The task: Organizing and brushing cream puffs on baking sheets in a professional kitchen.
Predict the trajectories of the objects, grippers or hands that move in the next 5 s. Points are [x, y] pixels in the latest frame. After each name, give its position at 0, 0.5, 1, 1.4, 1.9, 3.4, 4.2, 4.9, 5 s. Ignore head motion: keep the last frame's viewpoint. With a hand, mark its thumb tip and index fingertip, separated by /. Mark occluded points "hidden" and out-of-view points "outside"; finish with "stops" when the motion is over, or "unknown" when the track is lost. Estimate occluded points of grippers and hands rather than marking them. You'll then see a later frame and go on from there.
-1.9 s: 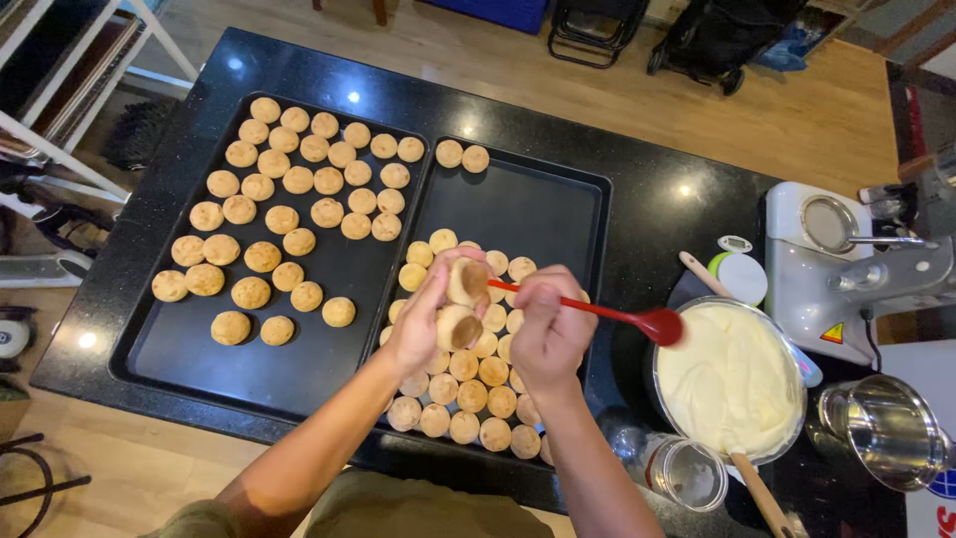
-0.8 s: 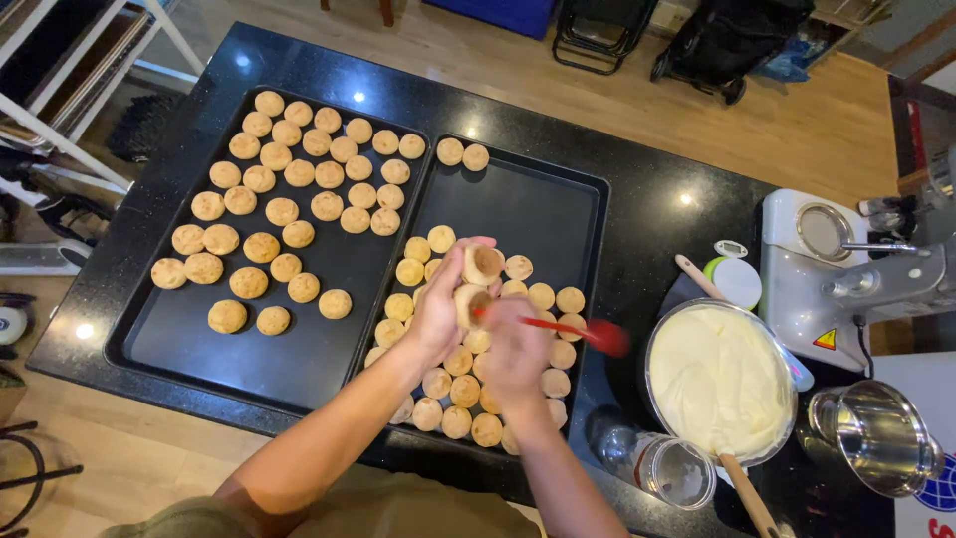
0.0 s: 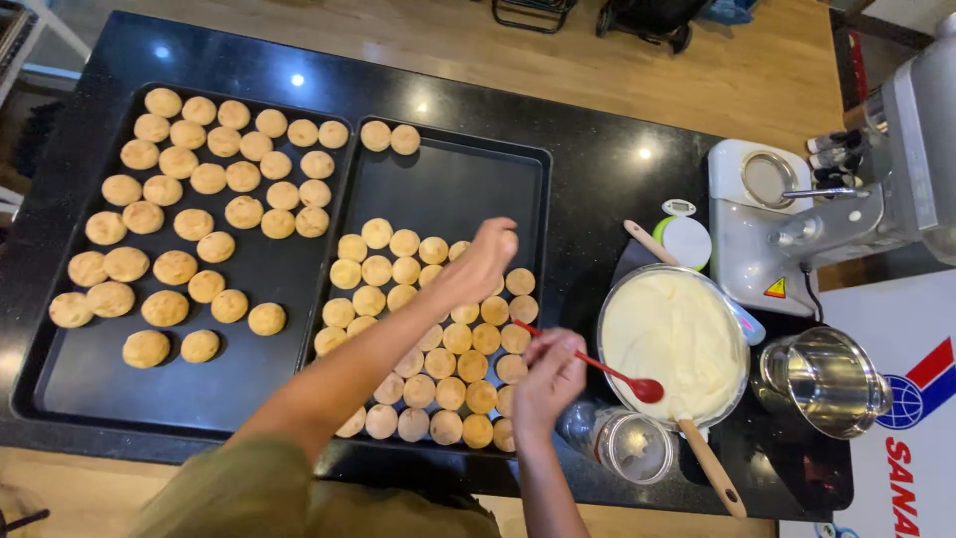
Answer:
red long-handled spoon: [592, 360] [602, 384] [492, 307] [469, 287] [452, 274] [429, 267] [486, 268] [523, 283] [524, 287]
cream puff: [479, 267] [507, 261] [530, 256] stops
cream puff: [468, 294] [487, 271] [502, 251] stops
cream puff: [266, 318] [266, 318] [193, 276] [232, 244] [320, 275] [358, 236] [420, 197] [407, 193] [407, 193]
cream puff: [229, 305] [229, 305] [229, 305] [288, 313] [350, 321] [362, 281] [416, 237] [378, 192] [378, 192]
left hand: [508, 243]/[509, 225] [518, 262]/[521, 237] [279, 276]/[233, 249] [286, 239]/[264, 224] [336, 251]/[384, 239] [346, 230]/[388, 220] [401, 192]/[429, 194] [369, 195]/[374, 163] [329, 206]/[319, 165]
right hand: [570, 339]/[545, 347] [579, 363]/[552, 373] [464, 300]/[447, 320] [438, 282]/[424, 305] [401, 258]/[391, 277] [380, 266]/[377, 279] [455, 248]/[430, 260] [502, 267]/[478, 278] [505, 270]/[479, 281]

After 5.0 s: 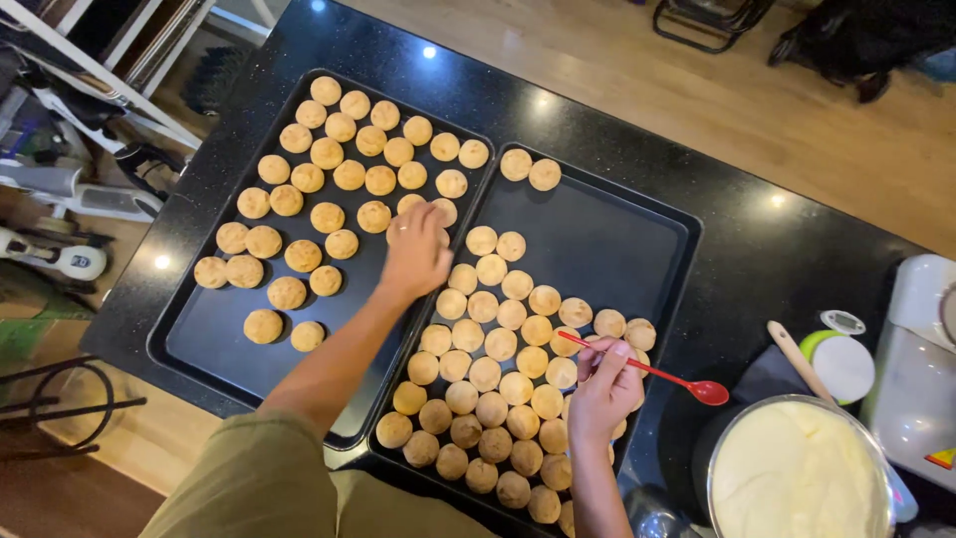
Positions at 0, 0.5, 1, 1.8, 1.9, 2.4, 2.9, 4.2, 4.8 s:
red long-handled spoon: [644, 366] [627, 384] [627, 360] [640, 337] [657, 368] [609, 423] [695, 386] [713, 388] [664, 354]
cream puff: hidden hidden [452, 279] [534, 322] [525, 306] [529, 309] hidden [577, 286] [577, 286]
cream puff: [404, 244] [426, 282] [450, 321] [530, 376] [526, 358] [531, 357] hidden [543, 282] [543, 282]
cream puff: [444, 211] [444, 211] [444, 211] [444, 211] [444, 211] [444, 211] [444, 211] [444, 211] [436, 229]
cream puff: [409, 205] [408, 236] [414, 261] [414, 261] [414, 261] [414, 261] [414, 261] hidden hidden
left hand: [445, 249]/[440, 211] [444, 268]/[441, 244] [432, 258]/[458, 260] [511, 302]/[551, 298] [494, 281]/[538, 277] [495, 287]/[536, 279] [621, 275]/[621, 262] [459, 246]/[429, 218] [451, 238]/[437, 213]
right hand: [624, 344]/[593, 350] [604, 369]/[577, 375] [595, 344]/[567, 352] [594, 320]/[563, 331] [601, 340]/[574, 346] [560, 383]/[546, 390] [676, 362]/[640, 361] [698, 367]/[664, 373] [645, 339]/[617, 351]

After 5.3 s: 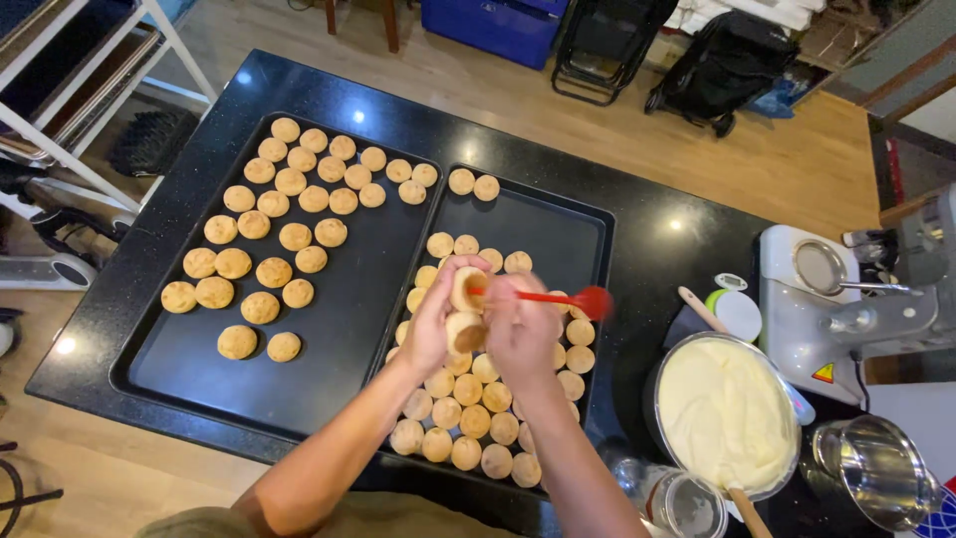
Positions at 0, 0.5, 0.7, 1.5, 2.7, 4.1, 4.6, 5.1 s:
red long-handled spoon: [544, 297] [543, 310] [566, 338] [512, 340] [560, 330] [599, 348] [599, 352] [573, 324]
cream puff: [518, 263] [518, 263] [518, 263] [518, 263] [518, 263] [511, 261] [500, 192] [494, 188]
cream puff: [471, 288] [463, 309] [460, 316] [464, 304] [495, 287] [551, 259] stops
cream puff: [465, 332] [463, 346] [463, 351] [461, 340] [496, 320] [523, 253] stops
left hand: [445, 268]/[479, 267] [466, 320]/[485, 311] [434, 294]/[466, 294] [439, 290]/[467, 288] [463, 287]/[492, 294] [490, 288]/[508, 270] [478, 213]/[482, 197] [405, 269]/[425, 245]
right hand: [516, 286]/[503, 299] [496, 318]/[491, 333] [529, 325]/[508, 335] [483, 340]/[479, 351] [533, 321]/[514, 336] [581, 333]/[560, 337] [577, 336]/[557, 342] [553, 312]/[533, 321]

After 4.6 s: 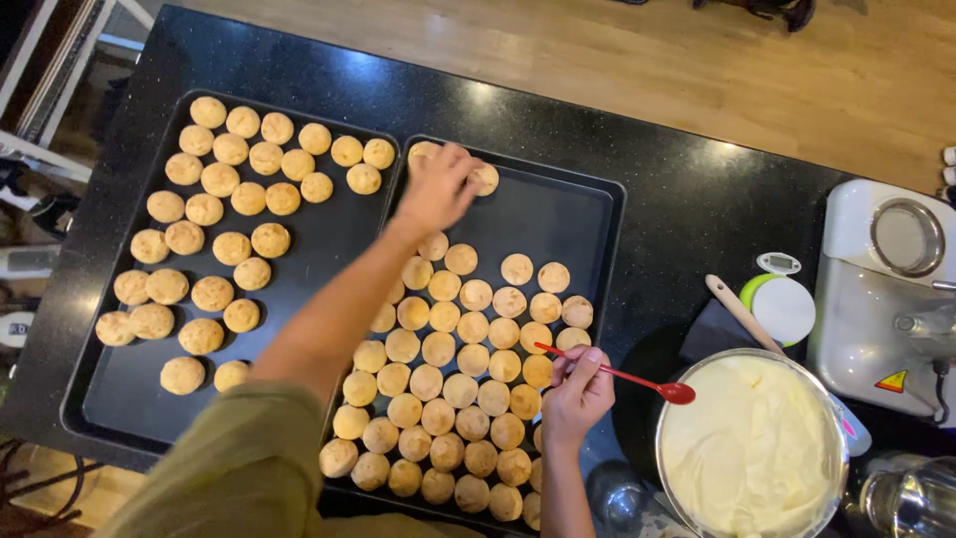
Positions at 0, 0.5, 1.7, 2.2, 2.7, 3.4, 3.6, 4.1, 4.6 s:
red long-handled spoon: [617, 372] [585, 338] [565, 342] [556, 339] [547, 339] [522, 366] [499, 410] [606, 409] [520, 373]
cream puff: [182, 375] [182, 375] [241, 352] [292, 369] [367, 395] [398, 462] [410, 446] [418, 396] [445, 380]
cream puff: [230, 375] [230, 375] [230, 375] [275, 362] [351, 363] [382, 445] [397, 424] [389, 369] [432, 355]
left hand: [476, 188]/[479, 168] [394, 261]/[415, 231] [332, 348]/[253, 317] [348, 353]/[320, 301] [370, 294]/[418, 303] [415, 329]/[463, 331] [416, 316]/[463, 320] [404, 281]/[456, 287] [436, 276]/[480, 280]
right hand: [591, 351]/[566, 356] [560, 322]/[536, 333] [537, 330]/[520, 347] [528, 331]/[512, 347] [494, 323]/[474, 339] [463, 353]/[453, 366] [447, 370]/[445, 373] [559, 373]/[526, 379] [480, 355]/[477, 361]

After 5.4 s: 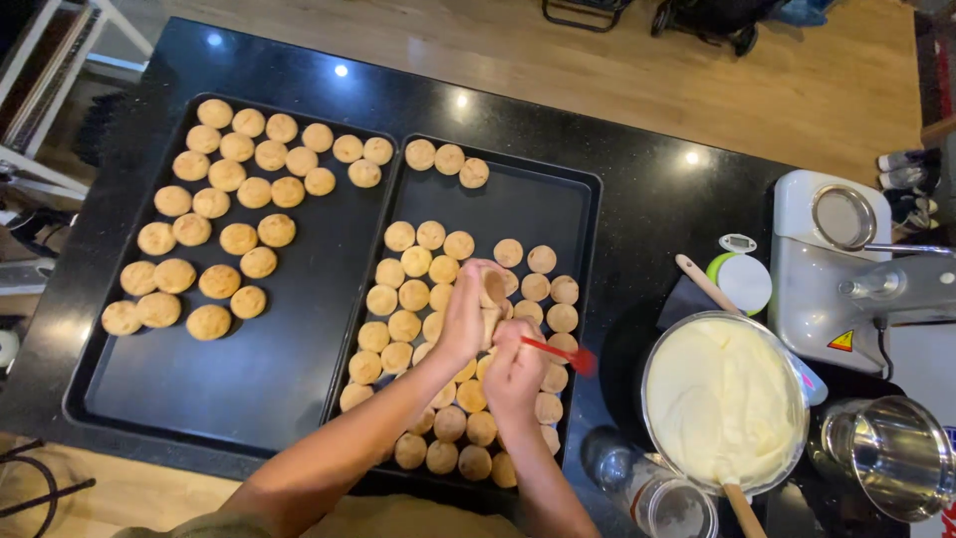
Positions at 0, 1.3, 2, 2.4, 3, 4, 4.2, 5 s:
red long-handled spoon: [550, 348] [605, 348] [638, 404] [572, 334] [517, 372] [648, 329] [642, 332] [599, 322]
cream puff: [491, 287] [517, 192] stops
cream puff: [276, 230] [276, 230] [311, 236] [398, 269] [459, 326] [551, 191] stops
cream puff: [237, 239] [237, 239] [261, 244] hidden hidden hidden hidden hidden
cream puff: [254, 191] [254, 191] [254, 191] [254, 191] [254, 191] [254, 191] [254, 191] [317, 215]
left hand: [460, 265]/[495, 275] [547, 287]/[557, 260] [338, 254]/[303, 212] [399, 240]/[408, 251] [443, 289]/[477, 311] [559, 190]/[549, 158] [386, 163]/[357, 142] [373, 179]/[341, 142]
right hand: [518, 327]/[503, 341] [579, 332]/[553, 348] [611, 388]/[584, 401] [537, 326]/[519, 348] [477, 339]/[470, 341] [625, 303]/[600, 311] [616, 306]/[591, 316] [569, 307]/[550, 315]

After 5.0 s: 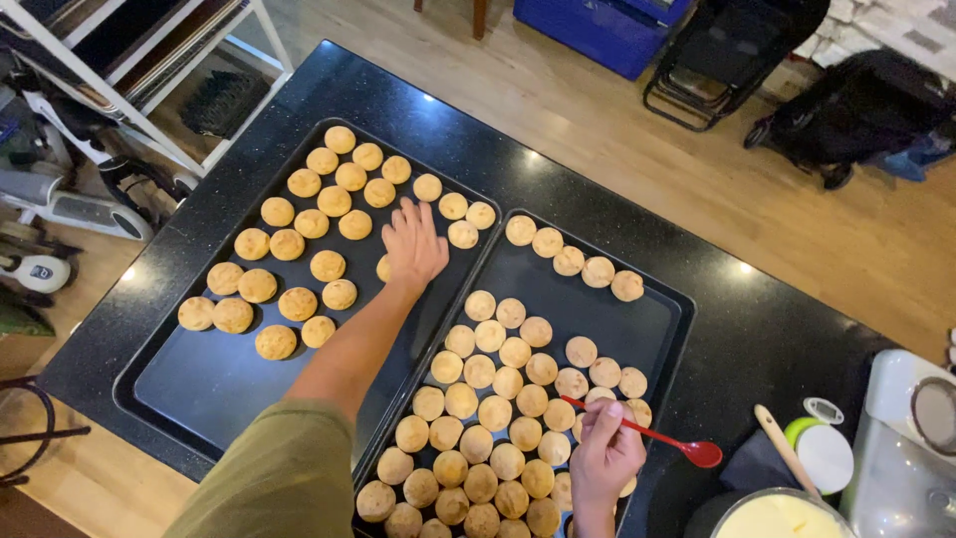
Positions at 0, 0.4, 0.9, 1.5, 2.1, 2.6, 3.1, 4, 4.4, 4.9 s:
red long-handled spoon: [642, 429] [614, 382] [620, 470] [559, 482] [558, 467] [542, 468] [569, 422] [638, 504] [624, 500] [636, 501]
cream puff: hidden hidden [518, 422] [510, 423] [485, 391] [480, 381] [505, 383] [544, 337] hidden hidden
cream puff: hidden hidden [507, 485] [492, 463] [479, 443] [473, 428] [496, 421] hidden hidden hidden
cream puff: [385, 269] [354, 322] stops
left hand: [436, 239]/[415, 202] [433, 244]/[426, 231] [487, 400]/[533, 394] [493, 419]/[520, 398] [460, 363]/[501, 368] [456, 356]/[494, 365] [483, 359]/[510, 364] [555, 346]/[538, 324] [538, 342]/[536, 332] [492, 289]/[483, 264]
right hand: [615, 407]/[593, 410] [587, 365]/[564, 378] [573, 452]/[551, 461] [516, 451]/[507, 448] [521, 444]/[505, 452] [495, 446]/[484, 446] [540, 412]/[513, 427] [624, 480]/[596, 480] [604, 477]/[576, 479] [618, 477]/[590, 483]

